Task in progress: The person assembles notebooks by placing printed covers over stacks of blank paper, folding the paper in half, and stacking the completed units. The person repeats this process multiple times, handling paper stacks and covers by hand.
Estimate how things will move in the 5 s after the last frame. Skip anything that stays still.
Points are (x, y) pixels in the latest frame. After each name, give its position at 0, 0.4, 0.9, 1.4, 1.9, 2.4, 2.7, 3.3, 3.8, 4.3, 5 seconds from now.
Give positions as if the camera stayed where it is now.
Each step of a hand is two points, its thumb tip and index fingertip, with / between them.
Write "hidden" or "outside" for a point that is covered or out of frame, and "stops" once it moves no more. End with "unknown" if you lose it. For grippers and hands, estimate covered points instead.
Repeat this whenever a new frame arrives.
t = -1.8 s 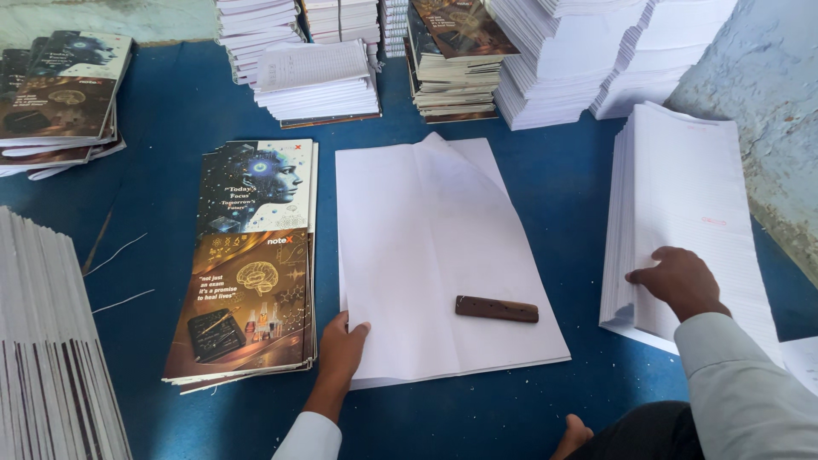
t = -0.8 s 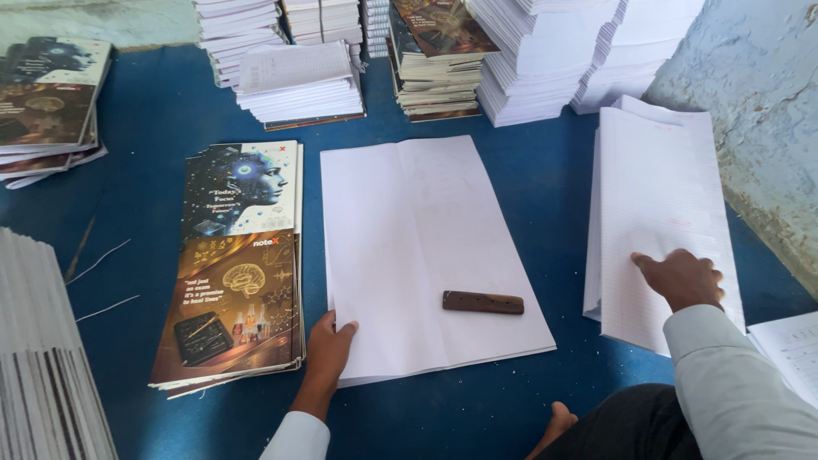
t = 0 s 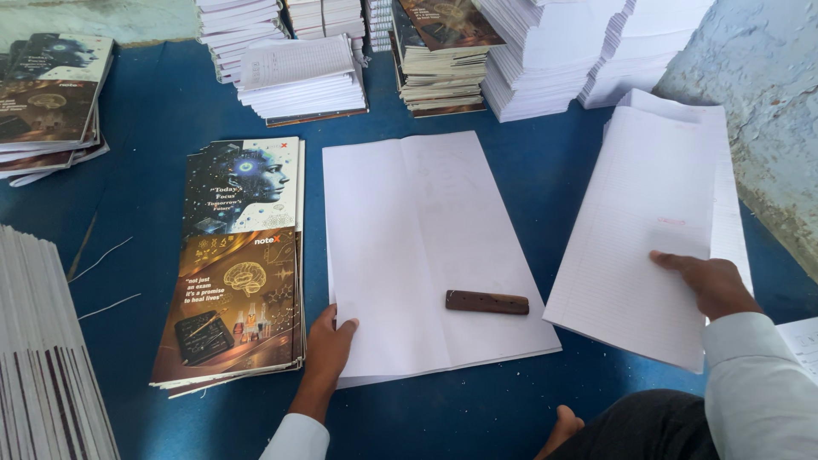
folded bundle of ruled paper: (639, 233) (615, 217) (524, 219) (469, 217) (462, 230) (451, 231) (457, 226) (424, 242) (405, 246) (403, 247) (423, 227)
white index sheet: (429, 249) (424, 246) (415, 245) (406, 253) (392, 256) (382, 253) (383, 253) (357, 260) (346, 258) (346, 259) (394, 249)
left hand: (354, 321)/(347, 307) (348, 315)/(341, 295) (339, 309)/(335, 285) (344, 312)/(340, 282) (332, 310)/(328, 274) (325, 297)/(327, 269) (324, 266)/(323, 240) (295, 294)/(298, 263) (301, 302)/(304, 272) (313, 296)/(313, 269) (354, 273)/(372, 273)
right hand: (658, 260)/(677, 272) (648, 228)/(651, 219) (560, 218)/(557, 204) (499, 222)/(502, 206) (494, 227)/(495, 215) (482, 228)/(486, 216) (485, 223)/(489, 213) (454, 238)/(461, 225) (441, 245)/(444, 233) (438, 249)/(444, 236) (441, 255)/(447, 247)

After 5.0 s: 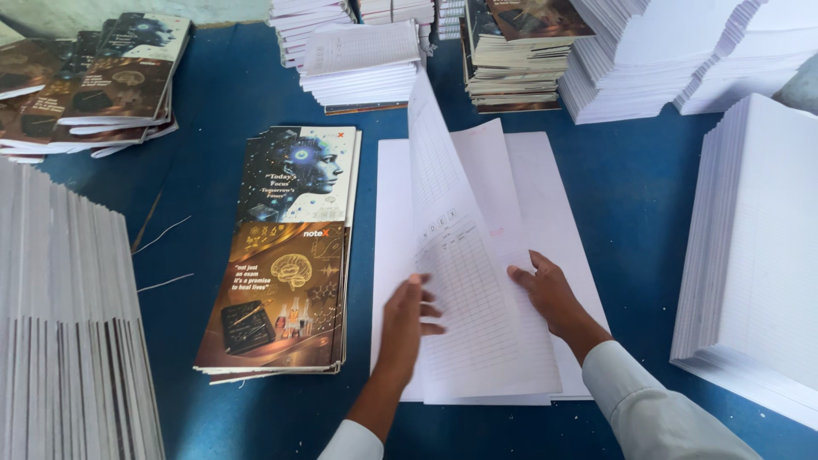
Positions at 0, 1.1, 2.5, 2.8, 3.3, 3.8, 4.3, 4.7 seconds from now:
white index sheet: (460, 256) (466, 272) (449, 281) (451, 281) (445, 274) (448, 269) (446, 279) (444, 284)
left hand: (418, 278)/(435, 279) (401, 285)/(400, 281) (405, 294)/(410, 294) (410, 296)/(416, 299) (409, 293)/(412, 286) (407, 287)/(418, 284) (408, 301)/(409, 292) (411, 308)/(408, 299)
right hand: (511, 267)/(515, 257) (500, 282)/(495, 272) (481, 303)/(484, 303) (481, 301)/(485, 302) (481, 275)/(484, 285) (504, 299)/(498, 302) (503, 266)/(482, 276) (471, 279)/(476, 298)

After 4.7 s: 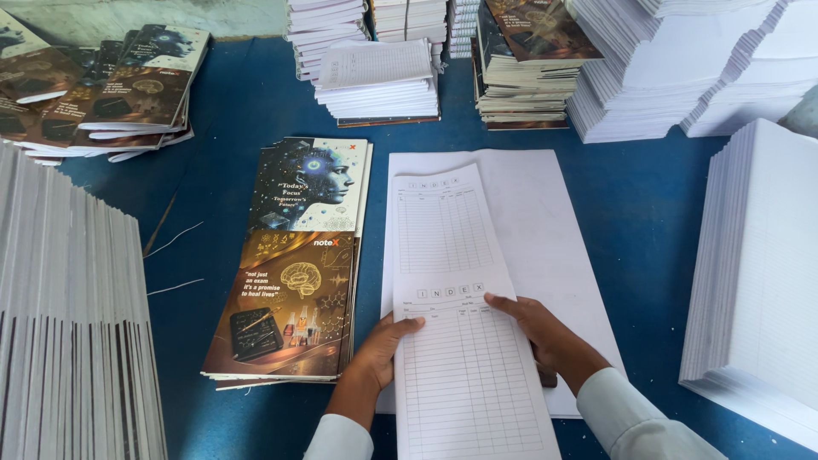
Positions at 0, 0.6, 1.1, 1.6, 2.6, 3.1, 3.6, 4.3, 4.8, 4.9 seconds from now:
white index sheet: (458, 298) (459, 297) (477, 281) (488, 291) (475, 301) (480, 302) (499, 301) (500, 300) (514, 280) (518, 278)
printed noteX cover: (299, 244) (299, 244) (299, 244) (300, 255) (320, 264) (393, 286) (441, 291) (433, 286) (436, 275) (437, 273)
left hand: (425, 321)/(420, 312) (426, 319)/(424, 316) (379, 294)/(389, 297) (363, 358)/(324, 321) (366, 321)/(364, 318) (429, 361)/(429, 358) (464, 383)/(465, 380) (417, 338)/(392, 331) (365, 293)/(363, 283) (365, 284)/(360, 270)
right hand: (487, 294)/(490, 314) (490, 308)/(493, 302) (516, 302)/(515, 292) (530, 319)/(526, 317) (514, 331)/(509, 321) (510, 328)/(506, 317) (504, 328)/(497, 317) (503, 329)/(497, 318) (510, 335)/(495, 318) (514, 334)/(497, 317)

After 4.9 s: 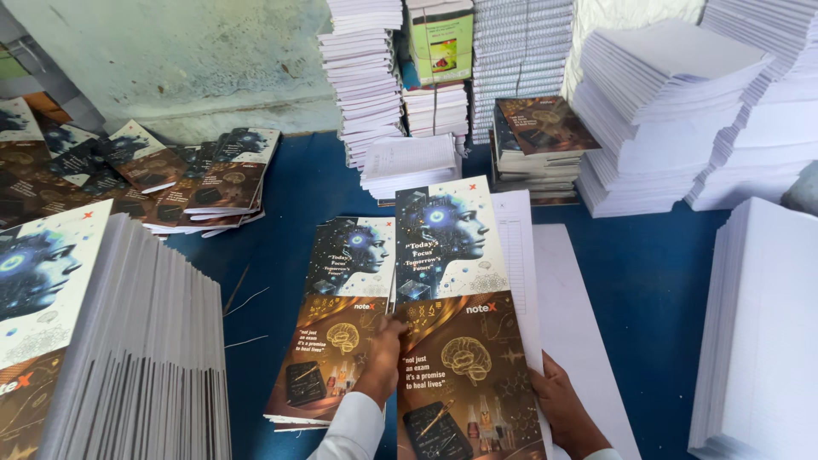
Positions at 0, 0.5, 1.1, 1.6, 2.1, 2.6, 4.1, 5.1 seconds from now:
white index sheet: (525, 319) (555, 311) (561, 308) hidden hidden hidden hidden hidden
printed noteX cover: (458, 313) (484, 313) (489, 310) (491, 310) (490, 311) (487, 316) (474, 330) (310, 303)
left hand: (401, 322)/(398, 312) (414, 313)/(418, 303) (414, 312)/(418, 302) (418, 311)/(422, 303) (418, 313)/(422, 305) (422, 317)/(431, 310) (433, 332)/(430, 316) (229, 323)/(236, 294)
right hand: (522, 366)/(510, 353) (541, 354)/(528, 340) (542, 354)/(526, 336) (541, 356)/(526, 333) (538, 360)/(524, 338) (532, 370)/(520, 357) (523, 356)/(521, 328) (523, 344)/(514, 349)

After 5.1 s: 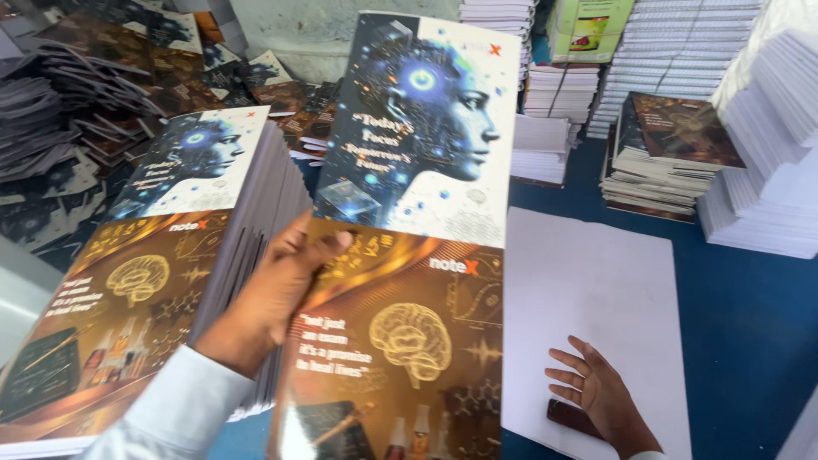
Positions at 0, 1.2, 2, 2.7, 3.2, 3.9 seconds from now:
printed noteX cover: (406, 243) (132, 222) (161, 237) (169, 237) (169, 238) (181, 224)
left hand: (346, 238)/(353, 215) (74, 202)/(90, 198) (116, 226)/(86, 215) (117, 229)/(106, 228) (112, 235)/(110, 230) (203, 194)/(215, 157)

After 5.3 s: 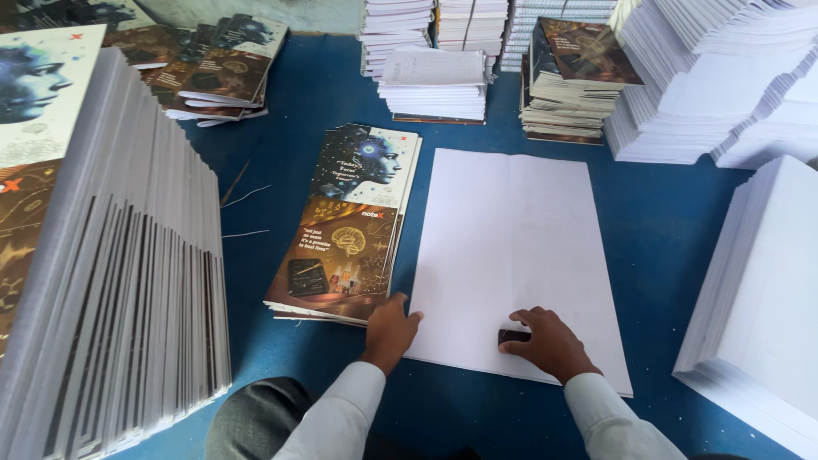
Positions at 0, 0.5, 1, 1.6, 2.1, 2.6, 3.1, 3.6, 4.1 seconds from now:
brown wooden folding stick: (530, 340) (570, 329) (615, 327) stops
left hand: (421, 315)/(402, 298) (429, 328)/(401, 307) (419, 324)/(404, 303) (411, 305)/(411, 306) (421, 301)/(419, 304) (431, 299)/(427, 302) (424, 285)/(409, 286) (441, 285)/(439, 283) (425, 276)/(421, 263)
right hand: (503, 350)/(513, 320) (543, 344)/(537, 321) (591, 333)/(581, 312) (577, 319)/(571, 293) (433, 320)/(444, 321) (444, 320)/(441, 326) (444, 321)/(455, 329) (461, 314)/(461, 315) (657, 263)/(680, 255)

